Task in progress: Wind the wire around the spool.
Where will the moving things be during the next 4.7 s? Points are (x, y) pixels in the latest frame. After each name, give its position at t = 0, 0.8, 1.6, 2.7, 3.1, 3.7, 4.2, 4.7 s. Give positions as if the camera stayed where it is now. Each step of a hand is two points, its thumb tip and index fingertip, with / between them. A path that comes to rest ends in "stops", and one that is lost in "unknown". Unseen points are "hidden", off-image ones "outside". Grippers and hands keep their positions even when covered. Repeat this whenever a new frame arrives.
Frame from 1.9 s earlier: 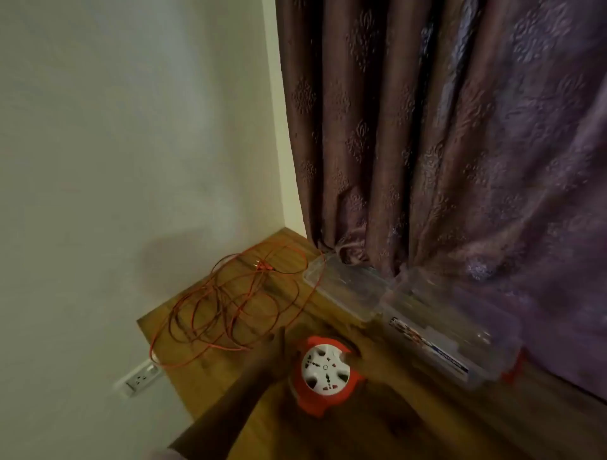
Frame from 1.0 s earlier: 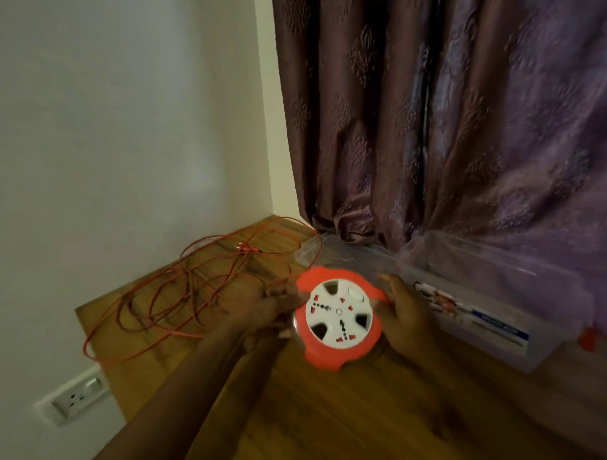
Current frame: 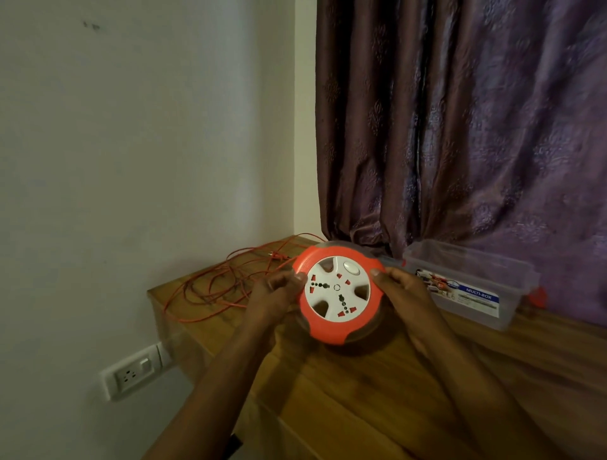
orange and white extension reel: (338, 291) (337, 270) (345, 264) (351, 265) (354, 267) (358, 265) (356, 276) (358, 271)
left hand: (304, 272)/(309, 279) (346, 291)/(344, 252) (359, 265)/(329, 241) (363, 266)/(337, 245) (359, 296)/(365, 257) (355, 294)/(367, 248) (354, 297)/(359, 274) (367, 288)/(358, 253)
right hand: (372, 269)/(364, 274) (365, 258)/(358, 259) (370, 260)/(367, 256) (377, 259)/(377, 254) (383, 257)/(384, 255) (388, 251)/(387, 250) (385, 264)/(380, 262) (386, 265)/(385, 259)

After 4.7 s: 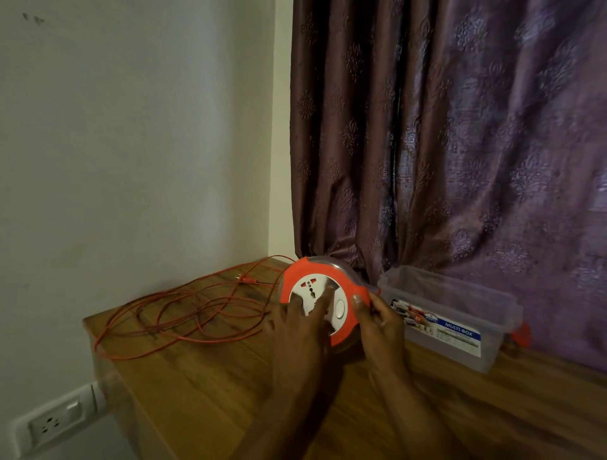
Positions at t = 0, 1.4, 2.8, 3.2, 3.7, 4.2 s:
orange and white extension reel: (322, 302) (316, 310) (344, 300) (347, 294) (326, 301) (325, 303)
orange power cord with plug: (190, 314) (191, 315) (202, 312) stops
left hand: (333, 322)/(322, 281) (332, 353)/(333, 325) (355, 335)/(356, 300) (347, 306)/(325, 279) (336, 305)/(309, 279) (331, 326)/(338, 310)
right hand: (355, 295)/(354, 288) (348, 297)/(348, 293) (377, 294)/(373, 289) (380, 290)/(379, 284) (352, 301)/(357, 290) (356, 304)/(355, 296)

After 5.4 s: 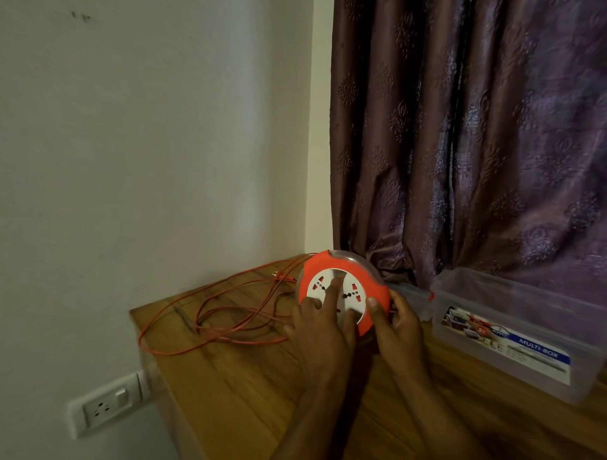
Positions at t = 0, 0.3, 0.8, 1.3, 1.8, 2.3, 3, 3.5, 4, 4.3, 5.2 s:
left hand: (353, 306)/(333, 272) (354, 328)/(359, 306) (357, 303)/(327, 274) (350, 320)/(351, 282) (345, 299)/(341, 278) (358, 297)/(324, 272) (354, 311)/(358, 292) (357, 298)/(324, 274) (345, 320)/(357, 293) (342, 298)/(335, 279) (344, 320)/(344, 284)
right hand: (368, 298)/(375, 286) (374, 302)/(376, 291) (378, 296)/(384, 285) (371, 297)/(378, 284) (384, 292)/(385, 283) (367, 295)/(380, 279) (377, 296)/(383, 286) (368, 297)/(379, 284) (373, 300)/(381, 288) (379, 296)/(386, 286) (367, 300)/(372, 287)

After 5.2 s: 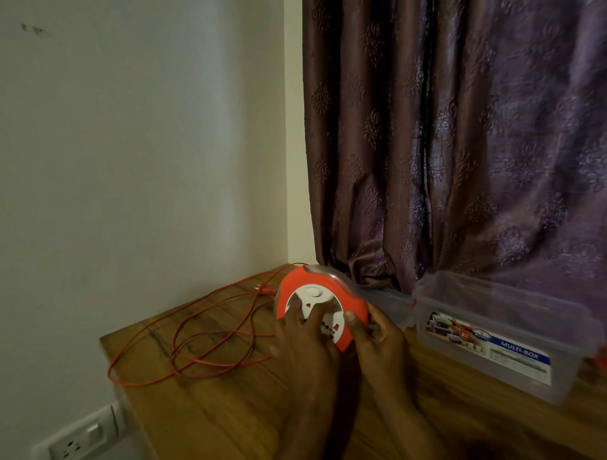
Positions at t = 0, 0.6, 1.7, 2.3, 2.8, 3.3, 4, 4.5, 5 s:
orange and white extension reel: (320, 309) (327, 304) (331, 301) (319, 302) (323, 308) (328, 298) (322, 309) (326, 314) (338, 307)
left hand: (327, 335)/(325, 297) (334, 315)/(305, 290) (328, 314)/(321, 286) (327, 306)/(296, 286) (327, 325)/(336, 294) (342, 310)/(305, 283) (327, 327)/(332, 293) (337, 329)/(348, 327) (340, 316)/(315, 288)
right hand: (348, 312)/(353, 298) (354, 308)/(362, 294) (359, 305)/(365, 294) (345, 311)/(353, 293) (351, 311)/(360, 297) (356, 306)/(365, 290) (351, 312)/(359, 297) (357, 311)/(363, 299) (369, 304)/(374, 293)

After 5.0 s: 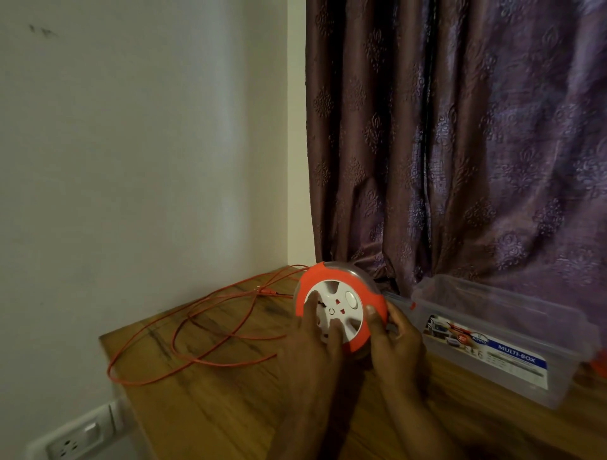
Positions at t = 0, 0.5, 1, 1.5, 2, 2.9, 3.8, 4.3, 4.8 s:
orange and white extension reel: (338, 308) (328, 309) (325, 314) (339, 310) (332, 311) stops
left hand: (340, 317)/(316, 289) (341, 321)/(319, 287) (333, 331)/(347, 323) (343, 317)/(320, 288) (347, 320)/(317, 286) (339, 327)/(344, 317) (339, 331)/(332, 296) (336, 334)/(351, 327) (351, 322)/(323, 286)
right hand: (368, 306)/(374, 295) (357, 308)/(366, 295) (356, 311)/(360, 299) (368, 308)/(375, 295) (358, 309)/(366, 296) stops

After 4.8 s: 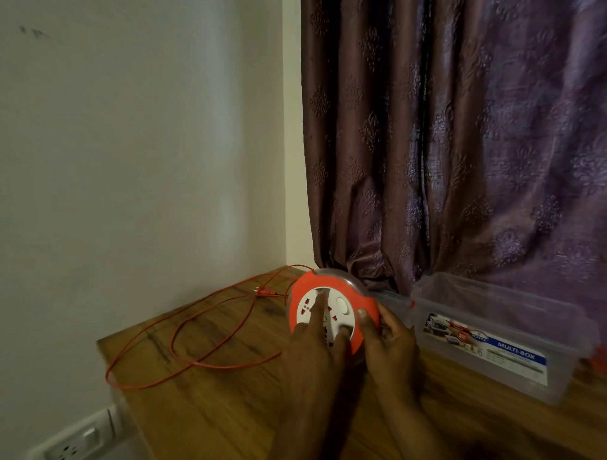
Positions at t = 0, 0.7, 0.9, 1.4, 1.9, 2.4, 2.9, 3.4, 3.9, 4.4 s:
left hand: (350, 322)/(321, 287) (334, 335)/(349, 322) (336, 334)/(352, 331) (348, 322)/(323, 290) (337, 335)/(345, 302) (333, 318)/(322, 296) (345, 323)/(320, 290) (339, 336)/(351, 323) (346, 327)/(315, 294) (340, 335)/(331, 298)

